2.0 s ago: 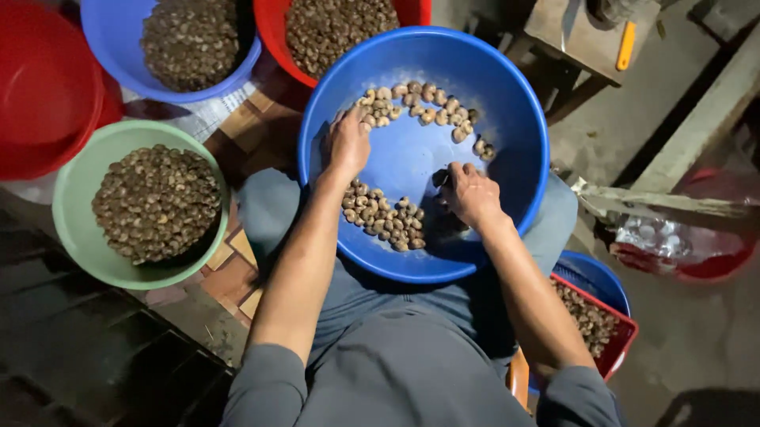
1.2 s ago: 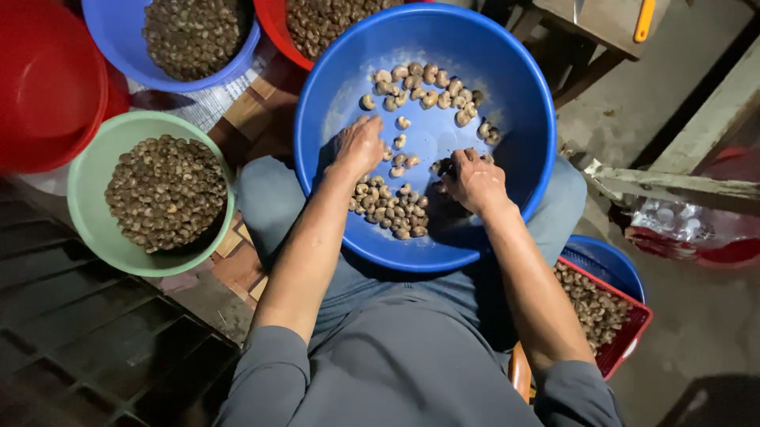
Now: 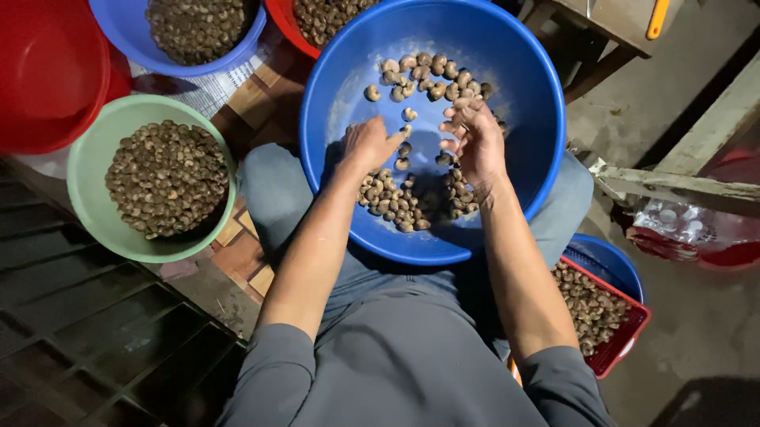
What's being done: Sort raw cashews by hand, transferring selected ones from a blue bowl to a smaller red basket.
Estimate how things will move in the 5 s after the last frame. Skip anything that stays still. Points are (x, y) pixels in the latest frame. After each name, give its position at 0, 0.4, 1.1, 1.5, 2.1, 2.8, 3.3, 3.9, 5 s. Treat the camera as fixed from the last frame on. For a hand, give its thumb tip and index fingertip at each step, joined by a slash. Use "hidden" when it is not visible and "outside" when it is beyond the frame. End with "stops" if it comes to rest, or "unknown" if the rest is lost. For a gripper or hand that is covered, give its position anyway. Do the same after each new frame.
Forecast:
handful of raw cashews: (464, 121) (465, 121) (467, 122) hidden hidden hidden (417, 151) (419, 152) (591, 310)
handful of raw cashews: hidden hidden hidden hidden (347, 108) (362, 112) (372, 114) hidden hidden
left hand: (401, 135)/(382, 131) (396, 130)/(386, 135) (400, 121)/(410, 104) (393, 133)/(395, 113) (351, 83)/(353, 86) (355, 125)/(352, 119) (391, 105)/(388, 114) (414, 128)/(420, 118) (394, 159)/(395, 154)
right hand: (466, 106)/(459, 103) (411, 123)/(419, 121) (467, 90)/(461, 111) (411, 152)/(417, 144) (404, 137)/(413, 142) (404, 168)/(409, 155) (411, 133)/(403, 139) (426, 118)/(409, 128) (587, 303)/(589, 311)

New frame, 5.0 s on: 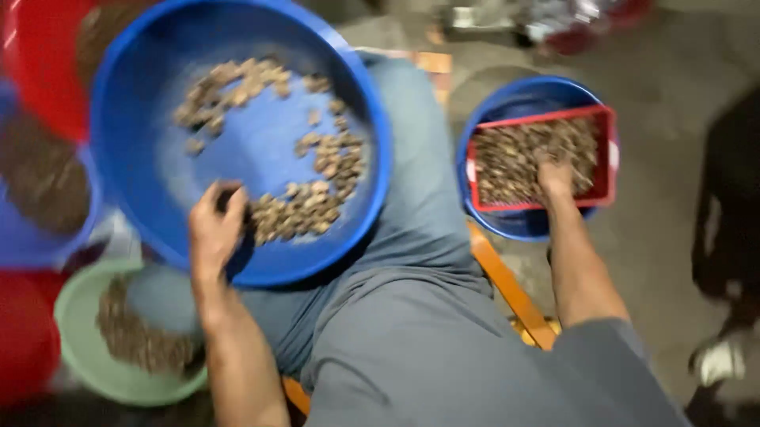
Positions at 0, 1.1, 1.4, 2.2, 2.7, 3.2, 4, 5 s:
handful of raw cashews: hidden hidden hidden hidden (258, 149) (276, 128) hidden hidden
left hand: (239, 196)/(239, 189) (208, 193)/(207, 192) (240, 195)/(235, 190) (215, 188)/(211, 177) (209, 171)/(224, 178) (254, 180)/(238, 172) (267, 186)/(257, 176) (245, 165)/(245, 179)
right hand: (542, 150)/(551, 153) (317, 171)/(301, 149) (331, 154)/(315, 131) (271, 170)/(260, 160) (249, 147)/(251, 141) (251, 114)/(265, 126) (252, 135)/(258, 143) (286, 163)/(277, 153)

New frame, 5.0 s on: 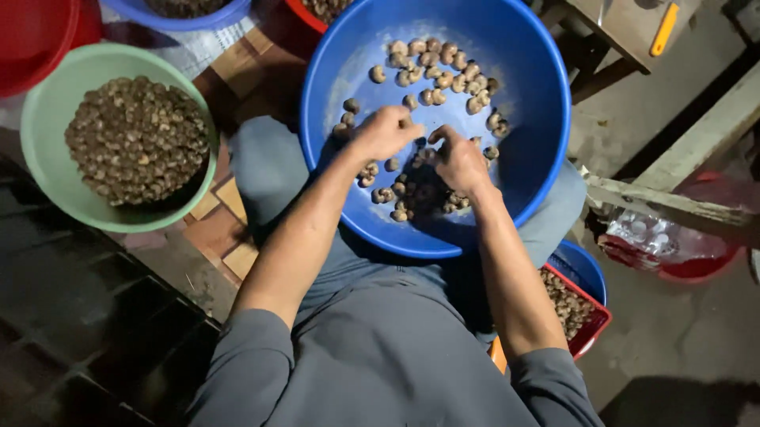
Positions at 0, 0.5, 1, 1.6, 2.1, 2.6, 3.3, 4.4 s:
handful of raw cashews: hidden hidden (491, 128) (483, 134) (475, 139) (472, 133) (466, 126) (530, 164)
left hand: (420, 132)/(405, 138) (400, 169)/(397, 148) (426, 154)/(415, 146) (420, 116)/(417, 126) (413, 130)/(411, 136) (409, 164)/(416, 146) (406, 150)/(404, 131) (408, 93)/(408, 98)
right hand: (433, 155)/(434, 143) (428, 149)/(437, 144) (504, 93)/(489, 121) (447, 149)/(451, 149) (474, 103)/(474, 130) (431, 156)/(445, 147) (484, 94)/(462, 107) (559, 141)/(532, 138)

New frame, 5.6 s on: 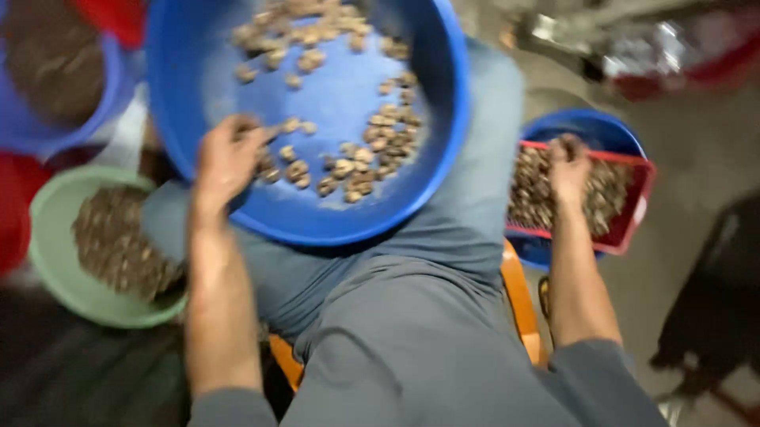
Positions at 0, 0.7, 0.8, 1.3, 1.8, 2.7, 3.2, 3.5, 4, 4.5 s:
handful of raw cashews: hidden hidden hidden hidden hidden hidden (194, 137) (197, 133) (203, 127) (207, 121)
left hand: (262, 134)/(260, 130) (267, 136)/(263, 130) (270, 136)/(259, 126) (288, 124)/(277, 118) (259, 100)/(265, 102) (291, 120)/(277, 103) (164, 99)/(194, 109) (223, 105)/(247, 111) (270, 109)/(257, 105) (193, 95)/(210, 100)
right hand: (555, 141)/(564, 137) (310, 181)/(287, 166) (294, 168)/(276, 154) (295, 143)/(295, 128) (288, 118)/(290, 108) (294, 97)/(305, 113) (295, 168)/(298, 150) (289, 119)/(295, 124) (295, 91)/(301, 94) (281, 101)/(292, 80)

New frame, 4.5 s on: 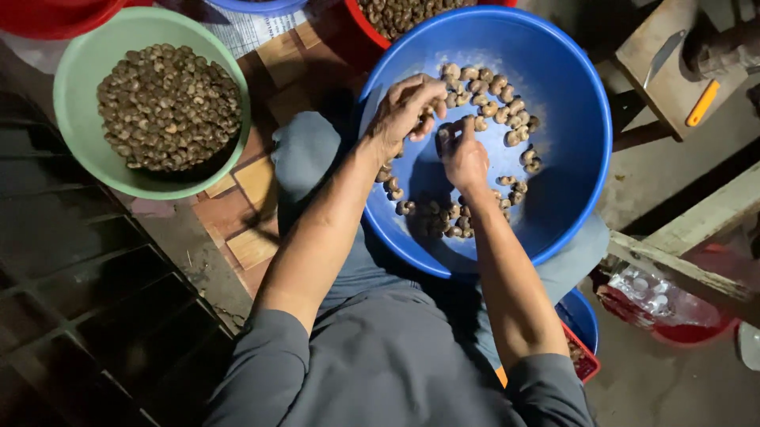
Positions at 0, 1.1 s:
left hand: (438, 90)/(440, 100) (415, 102)/(417, 82)

